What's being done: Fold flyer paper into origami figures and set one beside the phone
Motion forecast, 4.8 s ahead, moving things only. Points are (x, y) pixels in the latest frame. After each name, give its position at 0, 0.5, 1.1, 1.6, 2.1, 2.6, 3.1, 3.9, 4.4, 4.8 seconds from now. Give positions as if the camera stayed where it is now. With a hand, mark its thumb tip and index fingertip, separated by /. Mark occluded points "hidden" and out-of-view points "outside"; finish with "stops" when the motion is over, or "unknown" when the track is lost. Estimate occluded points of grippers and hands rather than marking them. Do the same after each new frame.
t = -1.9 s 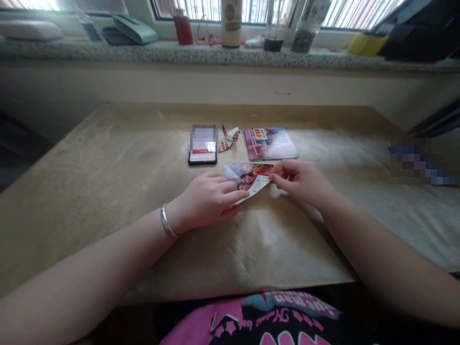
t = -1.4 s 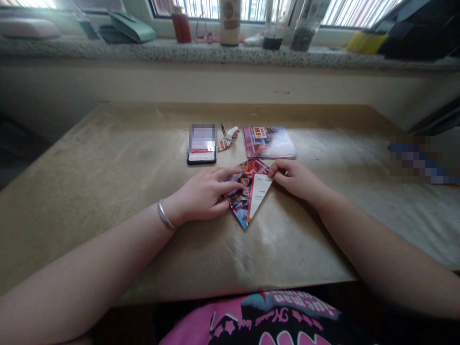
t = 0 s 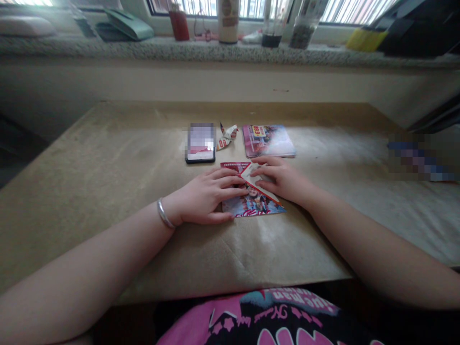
colorful square flyer sheet: (250, 191) (250, 191) (246, 184) (245, 188) (242, 185) (239, 183) (236, 184) (233, 186) stops
left hand: (234, 218)/(254, 194) (237, 215)/(250, 191) (233, 196)/(243, 188) (238, 210)/(248, 192) (239, 198)/(239, 199) (234, 188)/(232, 193) (230, 188)/(223, 192) (226, 185)/(223, 186) (224, 184)/(219, 186) (223, 183)/(218, 186)
right hand: (258, 184)/(250, 179) (261, 192)/(260, 187) (257, 184)/(247, 173) (264, 199)/(254, 192) (262, 202)/(247, 194) (263, 199)/(254, 199) (260, 195)/(251, 191) (259, 192)/(249, 190) (257, 190)/(246, 187) (256, 190)/(250, 191)

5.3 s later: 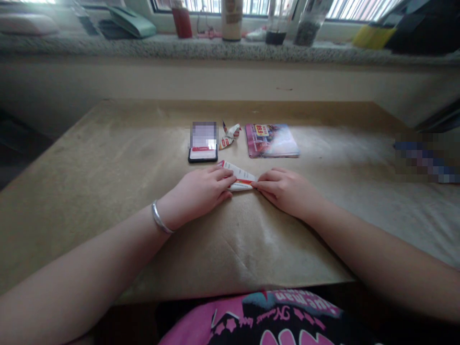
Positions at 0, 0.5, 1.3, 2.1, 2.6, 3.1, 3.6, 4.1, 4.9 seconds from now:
left hand: (232, 194)/(238, 183) (229, 193)/(232, 187) (226, 188)/(236, 181) (225, 188)/(234, 178) (226, 188)/(232, 181) (228, 187)/(233, 180) (226, 188)/(235, 177) (233, 192)/(241, 179) (246, 199)/(249, 180)
right hand: (258, 189)/(251, 188) (259, 189)/(249, 187) (260, 188)/(252, 185) (260, 189)/(251, 185) (260, 189)/(250, 186) (260, 188)/(251, 186) (260, 188)/(250, 186) (260, 189)/(251, 186) (270, 189)/(263, 190)

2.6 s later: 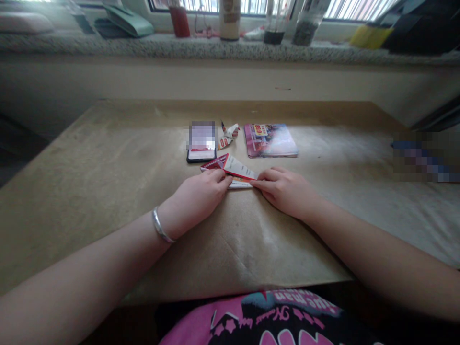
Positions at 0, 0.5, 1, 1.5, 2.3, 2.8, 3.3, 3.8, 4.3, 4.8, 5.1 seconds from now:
left hand: (225, 188)/(231, 181) (226, 187)/(232, 180) (225, 188)/(234, 177) (232, 192)/(240, 179) (245, 199)/(248, 180) stops
right hand: (259, 189)/(249, 186) (259, 188)/(250, 186) (259, 188)/(249, 186) (259, 188)/(250, 186) (269, 189)/(262, 190) (277, 186)/(266, 186) (277, 188)/(265, 190) (283, 189)/(273, 193) (287, 184)/(278, 189) (266, 191)/(257, 189) (262, 192)/(252, 189)

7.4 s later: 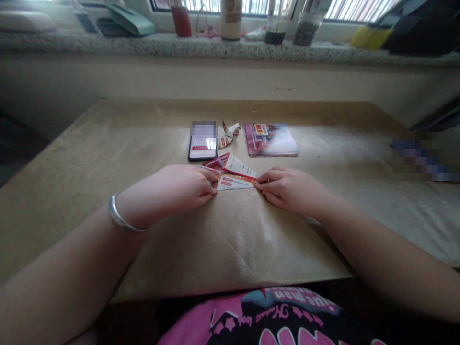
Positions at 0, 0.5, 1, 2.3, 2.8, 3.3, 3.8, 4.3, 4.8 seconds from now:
colorful square flyer sheet: (235, 173) (235, 173) (239, 172) (243, 173) (243, 174) (243, 174) (246, 175) (247, 177) (246, 173)
right hand: (263, 191)/(256, 192) (256, 189)/(256, 185) (256, 184)/(256, 186) (270, 175)/(268, 177) (277, 176)/(275, 178) (282, 175)/(280, 177) (265, 179)/(265, 180) (255, 187)/(256, 191) (266, 180)/(267, 184)

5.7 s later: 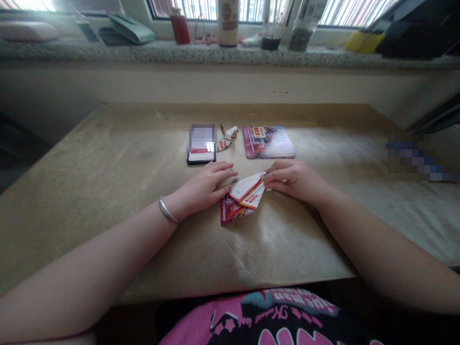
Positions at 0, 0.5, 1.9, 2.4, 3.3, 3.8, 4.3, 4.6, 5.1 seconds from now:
colorful square flyer sheet: (244, 196) (247, 199) (248, 189) (245, 187) (246, 189) (245, 188) (245, 186) (243, 186) (244, 179)
left hand: (232, 186)/(239, 175) (237, 202)/(243, 184) (224, 188)/(242, 169) (230, 185)/(233, 179) (240, 200)/(249, 180) (235, 216)/(246, 177) unknown
right hand: (266, 185)/(263, 187) (264, 184)/(258, 184) (274, 182)/(257, 171) (264, 182)/(257, 178) (265, 184)/(247, 173) (267, 195)/(254, 179) (281, 190)/(259, 183) (275, 189)/(260, 187) (276, 187)/(275, 192)

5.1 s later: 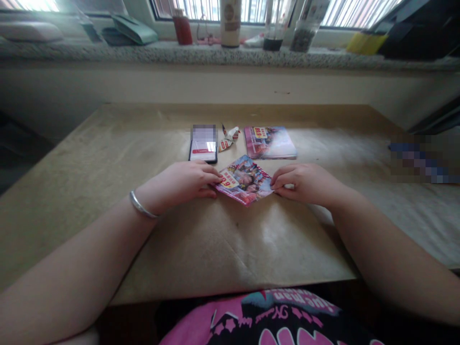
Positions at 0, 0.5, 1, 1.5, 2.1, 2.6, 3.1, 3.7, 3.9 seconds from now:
colorful square flyer sheet: (245, 180) (245, 170) (244, 173) (242, 171) (244, 186) (242, 182) (243, 181) (242, 176) (241, 176)
left hand: (217, 194)/(222, 185) (222, 178)/(212, 184) (217, 182)/(207, 184) (210, 181)/(212, 182) (226, 187)/(234, 187) (223, 186)/(232, 187) (231, 200)/(240, 190) (240, 205)/(239, 204) (238, 196)/(235, 200)
right hand: (277, 188)/(276, 193) (267, 179)/(279, 185) (269, 184)/(280, 186) (272, 185)/(274, 186) (272, 192)/(266, 195) (268, 191)/(262, 192) (268, 194)/(258, 190) (263, 195)/(256, 187) (264, 195)/(258, 189)

